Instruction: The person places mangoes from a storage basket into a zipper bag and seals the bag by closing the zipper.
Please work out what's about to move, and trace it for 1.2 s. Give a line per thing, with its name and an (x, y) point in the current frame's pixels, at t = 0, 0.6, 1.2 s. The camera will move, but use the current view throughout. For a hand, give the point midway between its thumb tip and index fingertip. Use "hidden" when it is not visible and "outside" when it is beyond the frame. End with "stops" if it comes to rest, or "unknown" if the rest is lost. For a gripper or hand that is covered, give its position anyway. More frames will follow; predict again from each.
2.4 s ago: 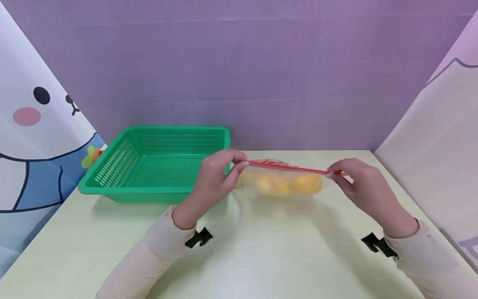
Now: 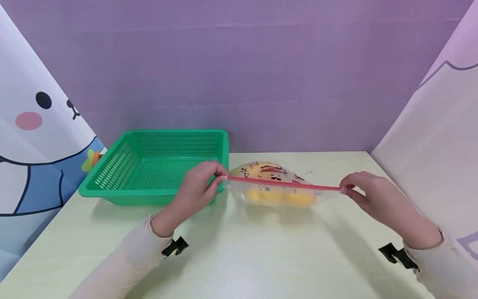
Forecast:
left hand: (226, 179) (222, 196) unknown
right hand: (339, 192) (333, 209) unknown

